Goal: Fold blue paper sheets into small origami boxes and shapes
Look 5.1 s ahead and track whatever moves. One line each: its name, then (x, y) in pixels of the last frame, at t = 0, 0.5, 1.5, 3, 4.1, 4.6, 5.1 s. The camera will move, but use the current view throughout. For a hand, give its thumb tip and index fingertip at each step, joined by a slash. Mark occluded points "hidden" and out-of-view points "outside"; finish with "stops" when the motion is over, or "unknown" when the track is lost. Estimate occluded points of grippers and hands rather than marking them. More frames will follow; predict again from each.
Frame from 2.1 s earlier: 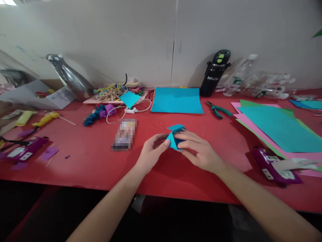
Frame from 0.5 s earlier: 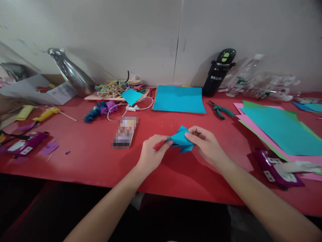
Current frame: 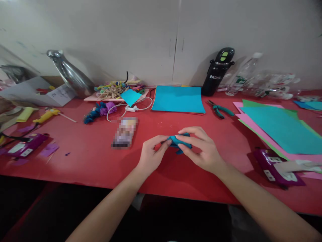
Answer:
folded blue origami paper: (180, 142) (181, 139) (173, 145) (174, 148) (173, 147) (181, 143) (178, 141)
left hand: (171, 141)/(173, 140) (172, 143)/(176, 139) (171, 142)/(172, 138) (174, 143)/(175, 139) (172, 141)/(172, 137) (167, 147)/(177, 143) (168, 143)/(172, 143)
right hand: (184, 145)/(176, 138) (183, 145)/(177, 143) (179, 144)/(180, 143) (180, 145)/(176, 140) (181, 145)/(179, 141) (184, 146)/(183, 144) (183, 144)/(182, 139)

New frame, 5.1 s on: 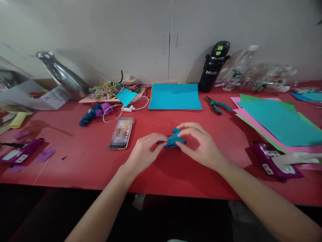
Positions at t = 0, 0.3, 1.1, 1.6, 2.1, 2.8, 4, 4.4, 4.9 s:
folded blue origami paper: (174, 140) (174, 140) (177, 141) (180, 135) (179, 133) (178, 134) (178, 138) (177, 141) (179, 142)
left hand: (164, 143)/(168, 142) (166, 143)/(169, 142) (168, 144)/(170, 138) (171, 148)/(180, 142) (171, 146)/(178, 143) (172, 146)/(179, 143) (168, 145)/(176, 143) (168, 146)/(177, 144) (170, 147)/(177, 146)
right hand: (180, 143)/(178, 138) (180, 142)/(180, 141) (179, 137)/(185, 134) (180, 141)/(181, 124) (179, 141)/(180, 122) (180, 139)/(180, 123) (179, 144)/(177, 144) (180, 146)/(179, 148) (182, 147)/(180, 148)

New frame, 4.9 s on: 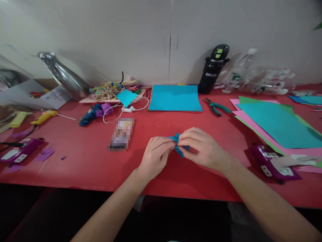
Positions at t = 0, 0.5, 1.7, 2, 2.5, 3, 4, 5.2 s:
folded blue origami paper: (179, 143) (183, 150) (175, 145) (176, 146) (177, 150) (174, 149) (177, 144) (180, 147)
left hand: (170, 148)/(177, 147) (173, 149)/(177, 148) (172, 146)/(174, 141) (172, 146)/(174, 143) (170, 144)/(172, 146) (167, 142)/(168, 145) (169, 143)/(172, 139) (174, 146)/(175, 145)
right hand: (182, 148)/(180, 149) (183, 150)/(179, 147) (178, 144)/(178, 142) (178, 145)/(177, 143) (179, 147)/(177, 141) (179, 147)/(176, 139) (181, 140)/(176, 137) (182, 138)/(179, 141)

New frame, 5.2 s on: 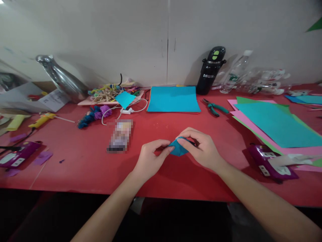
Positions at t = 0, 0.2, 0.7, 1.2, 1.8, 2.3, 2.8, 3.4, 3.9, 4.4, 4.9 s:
folded blue origami paper: (178, 148) (178, 150) (177, 159) (178, 153) (178, 150) (178, 148) (178, 148) (178, 150) (179, 150) (176, 151) (167, 137)
left hand: (173, 147)/(173, 146) (172, 148)/(172, 149) (173, 149)/(171, 158) (172, 148)/(172, 152) (170, 149)/(177, 139) (168, 152)/(178, 141) (167, 152)/(178, 143) (171, 149)/(178, 144) (173, 149)/(172, 154) (173, 147)/(165, 154) (161, 137)/(162, 139)
right hand: (180, 140)/(177, 142) (179, 139)/(178, 143) (174, 147)/(173, 149) (178, 140)/(177, 143) (178, 141)/(173, 138) (180, 142)/(174, 136) (179, 143)/(173, 137) (178, 143)/(175, 141) (180, 138)/(179, 141) (175, 145)/(172, 138) (180, 138)/(175, 132)

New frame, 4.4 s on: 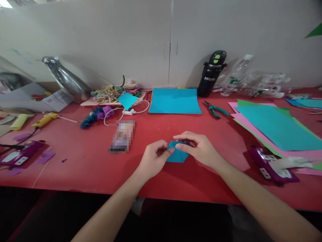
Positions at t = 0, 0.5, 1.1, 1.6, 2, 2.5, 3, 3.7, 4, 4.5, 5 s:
folded blue origami paper: (178, 153) (169, 138) (171, 137) (170, 137) (167, 138) (170, 140) (167, 143) (166, 143) (167, 144) (167, 145) (171, 146)
left hand: (174, 148)/(167, 155) (163, 138)/(164, 140) (166, 146)/(163, 127) (162, 139)/(166, 132) (161, 138)/(165, 132) (161, 139)/(166, 136) (162, 140)/(169, 139) (164, 144)/(163, 136) (168, 148)/(165, 136) (169, 147)/(166, 137) (171, 151)/(172, 137)
right hand: (177, 146)/(174, 139) (181, 139)/(177, 133) (187, 137)/(179, 133) (186, 140)/(176, 131) (181, 143)/(172, 132) (182, 141)/(178, 135) (178, 149)/(168, 144) (181, 142)/(177, 143) (176, 145)/(174, 146) (176, 144)/(172, 139) (182, 142)/(178, 138)

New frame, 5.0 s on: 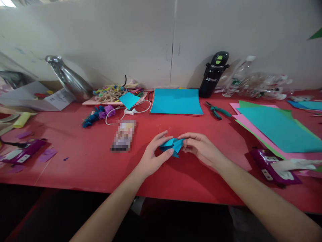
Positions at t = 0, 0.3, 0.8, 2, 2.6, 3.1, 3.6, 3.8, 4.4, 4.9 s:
left hand: (174, 151)/(174, 137) (176, 155)/(177, 141) (168, 145)/(167, 139) (173, 151)/(174, 142) (173, 151)/(174, 143) (173, 151)/(174, 144) (170, 146)/(169, 142) (169, 145)/(167, 141) (172, 149)/(175, 144) (172, 148)/(174, 145)
right hand: (184, 142)/(179, 138) (185, 144)/(179, 140) (181, 143)/(178, 139) (182, 143)/(181, 140) (182, 143)/(181, 140) (181, 144)/(181, 142) (182, 143)/(182, 140) (181, 143)/(179, 142) (179, 145)/(177, 147) (179, 148)/(179, 150)

